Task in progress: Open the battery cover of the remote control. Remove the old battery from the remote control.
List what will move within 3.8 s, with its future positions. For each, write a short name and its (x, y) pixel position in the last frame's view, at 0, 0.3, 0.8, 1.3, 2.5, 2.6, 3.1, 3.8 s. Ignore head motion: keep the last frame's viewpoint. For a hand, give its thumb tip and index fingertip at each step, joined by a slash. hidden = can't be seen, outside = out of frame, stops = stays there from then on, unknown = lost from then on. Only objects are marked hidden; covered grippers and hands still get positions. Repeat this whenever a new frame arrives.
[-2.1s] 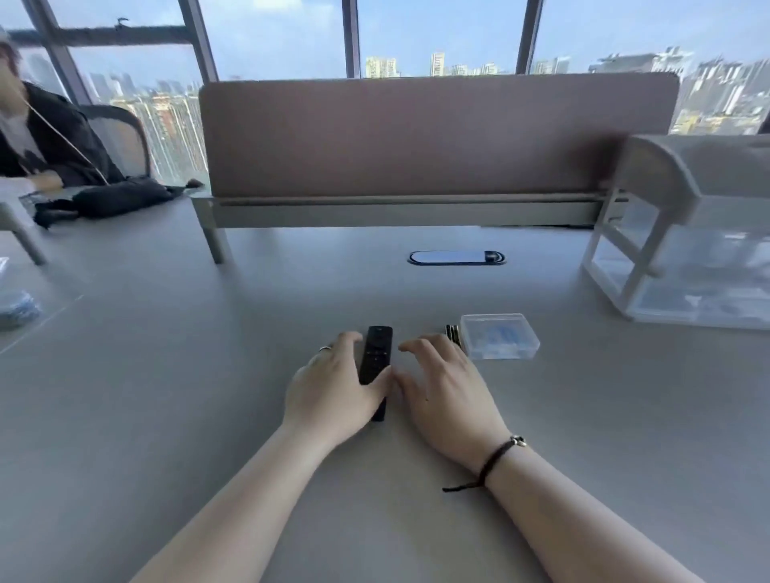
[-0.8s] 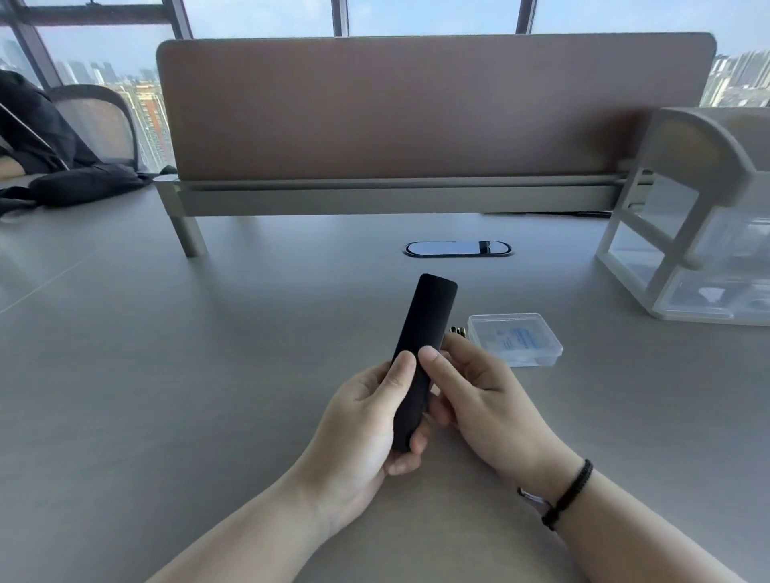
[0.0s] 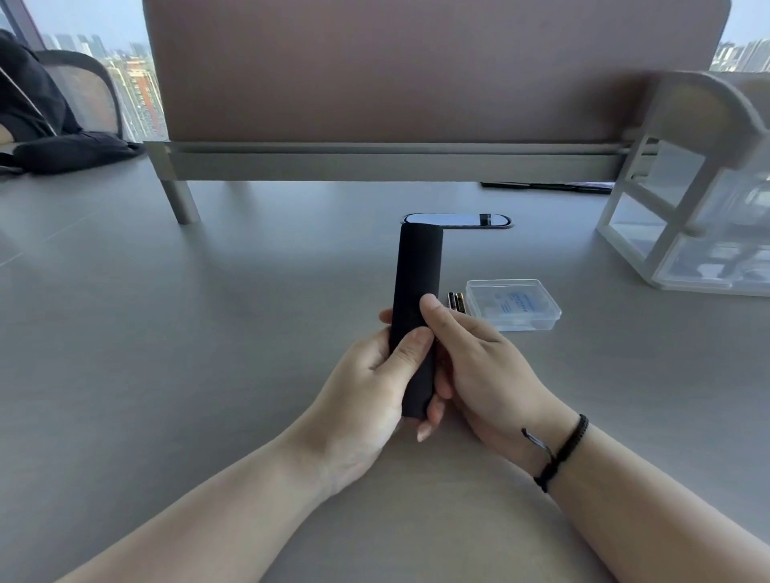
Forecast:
black remote control: (415, 321) (372, 286) (389, 281) (357, 272) (386, 295) (386, 296) (388, 307) (378, 319)
black battery cover: (414, 379) (384, 341) (395, 336) (408, 336) (418, 359) stops
purple and silver battery: hidden hidden hidden (380, 320) (393, 341) (393, 342) (391, 345) (384, 352)
purple and silver battery: hidden hidden hidden (369, 324) (380, 346) (380, 347) (381, 349) (376, 354)
left hand: (433, 328)/(448, 364) (377, 293)/(424, 300) (390, 296)/(414, 300) (351, 276)/(391, 294) (385, 299)/(420, 291) (386, 298)/(421, 293) (386, 304)/(418, 320) (370, 305)/(408, 328)
right hand: (420, 294)/(375, 327) (386, 339)/(391, 304) (381, 365)/(391, 317) (383, 349)/(406, 334) (394, 358)/(391, 331) (394, 361)/(391, 331) (404, 362)/(403, 370) (394, 372)/(396, 376)

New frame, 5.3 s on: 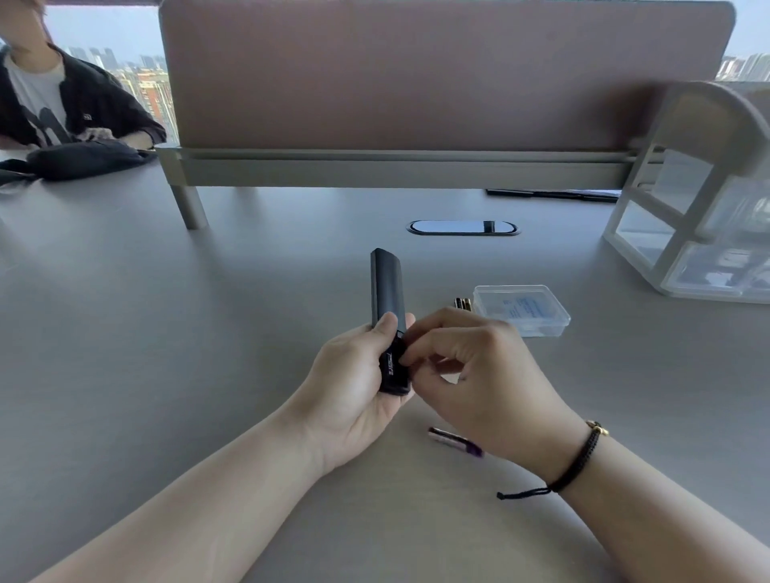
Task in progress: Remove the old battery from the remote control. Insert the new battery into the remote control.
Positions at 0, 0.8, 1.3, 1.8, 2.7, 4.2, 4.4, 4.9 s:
black remote control: (390, 321) (354, 302) (373, 304) (389, 307) (400, 309) (371, 301) stops
purple and silver battery: (455, 441) outside (482, 463) (471, 375) stops
purple and silver battery: (390, 362) (363, 345) (365, 346) (381, 351) (394, 359) (469, 377) (464, 367) (457, 379)
left hand: (388, 316)/(418, 322) (360, 296)/(384, 297) (363, 287)/(406, 301) (371, 287)/(424, 304) (393, 301)/(441, 305) (358, 285)/(407, 296) stops
right hand: (425, 362)/(400, 365) outside/(467, 582) (449, 333)/(474, 354) (493, 283)/(498, 321) (399, 375)/(397, 344) (454, 349)/(460, 346) (445, 370)/(451, 349) (445, 330)/(463, 325)

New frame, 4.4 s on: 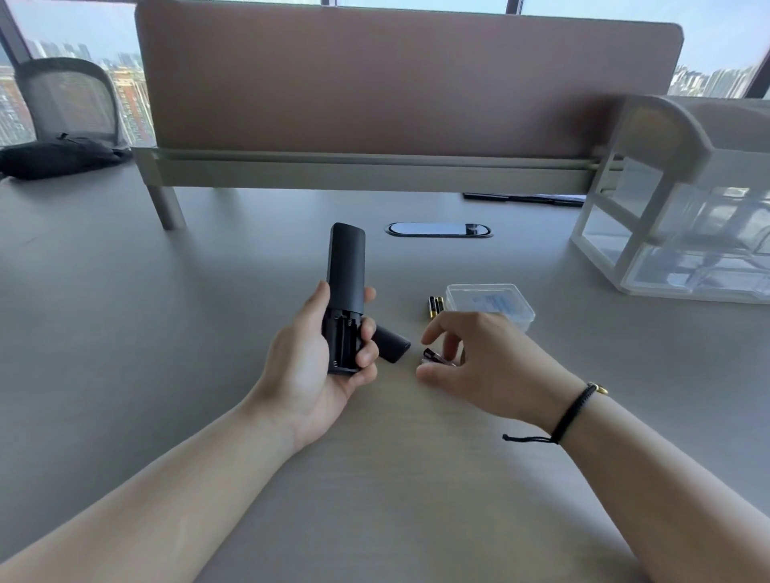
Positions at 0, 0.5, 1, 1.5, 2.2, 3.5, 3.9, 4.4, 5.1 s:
black remote control: (345, 299) (342, 297) (337, 296) (339, 296) (343, 298) (360, 300) (368, 306) (359, 301) (357, 303)
black and gold battery: (432, 308) (432, 308) (432, 308) (433, 302) (405, 275) (366, 336) (356, 354) (356, 339) (352, 344)
left hand: (331, 282)/(380, 294) (327, 280)/(377, 291) (320, 276)/(369, 290) (319, 275)/(372, 289) (329, 275)/(376, 292) (348, 278)/(397, 291) (353, 280)/(397, 303) (355, 281)/(399, 306) (377, 319)/(394, 319)
right hand: (416, 364)/(423, 344) (415, 326)/(433, 321) (424, 323)/(412, 285) (423, 318)/(419, 295) (399, 295)/(409, 278) (380, 323)/(382, 320) (364, 341)/(369, 336) (356, 347)/(349, 300) (351, 358)/(360, 342)

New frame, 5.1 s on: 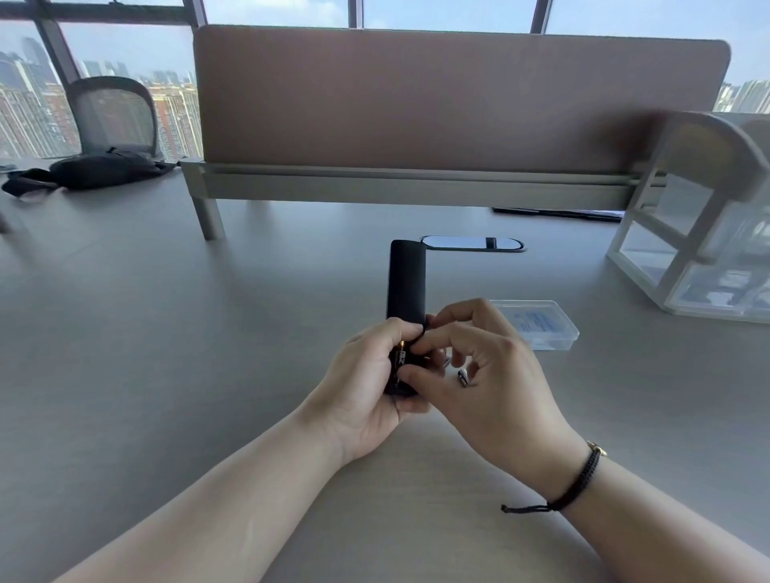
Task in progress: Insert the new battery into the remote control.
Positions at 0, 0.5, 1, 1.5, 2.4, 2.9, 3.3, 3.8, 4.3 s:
black and gold battery: (399, 358) (404, 350) (402, 359) (402, 366) (399, 359) (403, 350) (419, 355) stops
black and gold battery: (480, 322) (480, 322) (480, 322) (480, 322) (484, 325) (461, 294) (455, 330) (428, 352) (435, 355)
left hand: (425, 334)/(442, 335) (437, 333)/(447, 314) (422, 336)/(439, 323) (434, 328)/(451, 325) (426, 333)/(445, 322) (435, 348)/(436, 323) (446, 349)/(462, 332) (435, 327)/(461, 341) (436, 333)/(463, 336)
right hand: (402, 373)/(410, 357) (418, 355)/(448, 335) (474, 299)/(490, 302) (482, 335)/(467, 309) (482, 345)/(460, 316) (454, 314)/(445, 281) (443, 351)/(450, 322) (433, 362)/(425, 355) (429, 379)/(450, 344)

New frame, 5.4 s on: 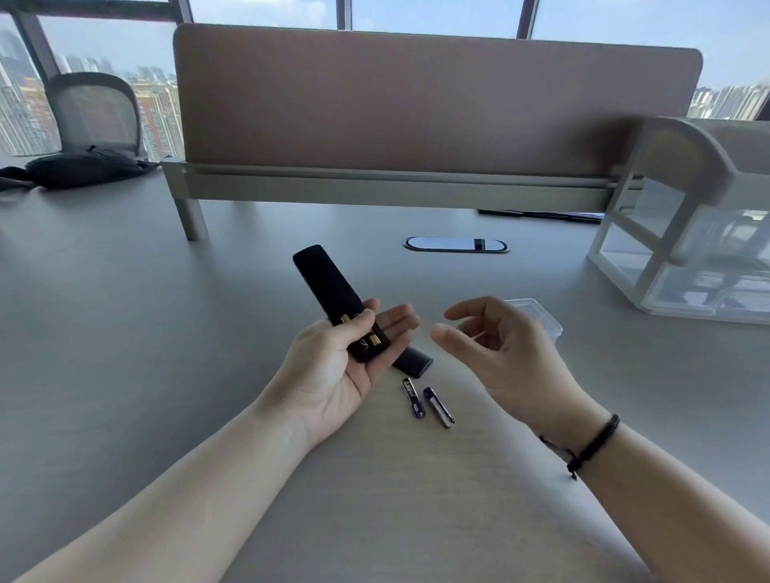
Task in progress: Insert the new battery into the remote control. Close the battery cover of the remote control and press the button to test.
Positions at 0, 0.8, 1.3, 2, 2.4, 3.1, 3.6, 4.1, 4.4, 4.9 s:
black remote control: (340, 303) (321, 302) (327, 300) (323, 297) (347, 301) (358, 300) (369, 301) (366, 307) (386, 307) (387, 312)
black battery cover: (410, 361) (410, 361) (395, 355) (392, 333) (354, 359) (358, 349) (375, 348) (371, 346) (373, 352) (379, 352)
black and gold battery: (355, 333) (341, 332) (340, 336) (334, 330) (357, 326) (363, 322) hidden hidden hidden hidden
black and gold battery: (368, 331) (352, 327) (351, 332) (347, 328) (369, 324) hidden hidden hidden hidden hidden
left hand: (377, 311)/(386, 299) (355, 300)/(362, 293) (347, 301)/(364, 299) (312, 283)/(364, 298) (341, 281)/(392, 297) (360, 288)/(403, 306) (376, 296)/(418, 314) (385, 313)/(403, 316) (398, 318)/(413, 337) (398, 320)/(418, 335)
right hand: (428, 331)/(442, 320) (446, 362)/(456, 367) (424, 349)/(442, 350) (417, 340)/(417, 321) (379, 371)/(400, 368) (389, 355)/(419, 355) (395, 350)/(434, 358) (385, 370)/(422, 354) (374, 386)/(406, 352) (375, 381)/(382, 332)

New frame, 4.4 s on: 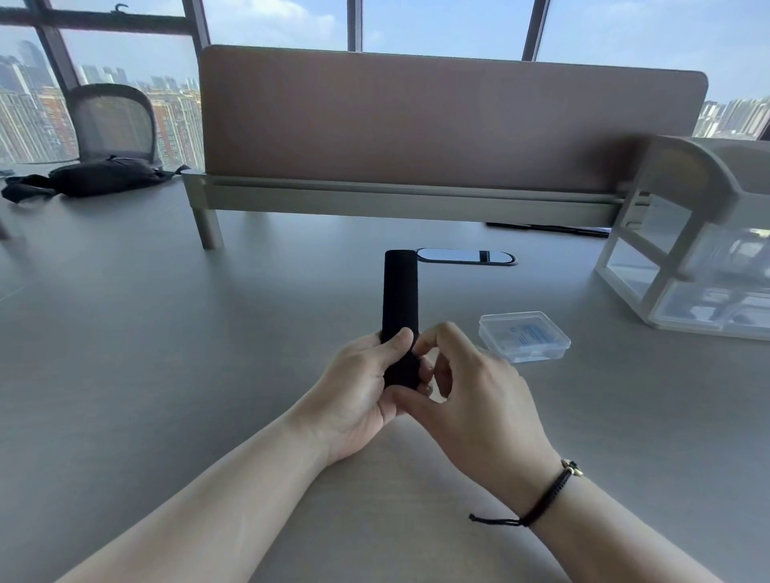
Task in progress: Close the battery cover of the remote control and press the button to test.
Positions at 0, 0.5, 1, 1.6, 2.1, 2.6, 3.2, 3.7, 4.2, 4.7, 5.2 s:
black remote control: (401, 319) (402, 324) (430, 349) (453, 390) (454, 403) (459, 408) (455, 402) (453, 399) (448, 394) stops
left hand: (412, 329)/(426, 348) (412, 331)/(431, 346) (446, 351)/(464, 361) (461, 382)/(479, 397) (455, 377)/(475, 401) (462, 382)/(483, 407) (461, 376)/(479, 402) (459, 375)/(476, 398) (453, 369)/(467, 387) (458, 369)/(465, 383) (456, 380)/(474, 388)
right hand: (389, 395)/(420, 362) (390, 390)/(397, 343) (443, 320)/(441, 346) (455, 325)/(437, 333) (449, 322)/(432, 339) (452, 323)/(436, 341) (438, 348)/(430, 346) (442, 341)/(431, 341) (454, 337)/(429, 332) stops

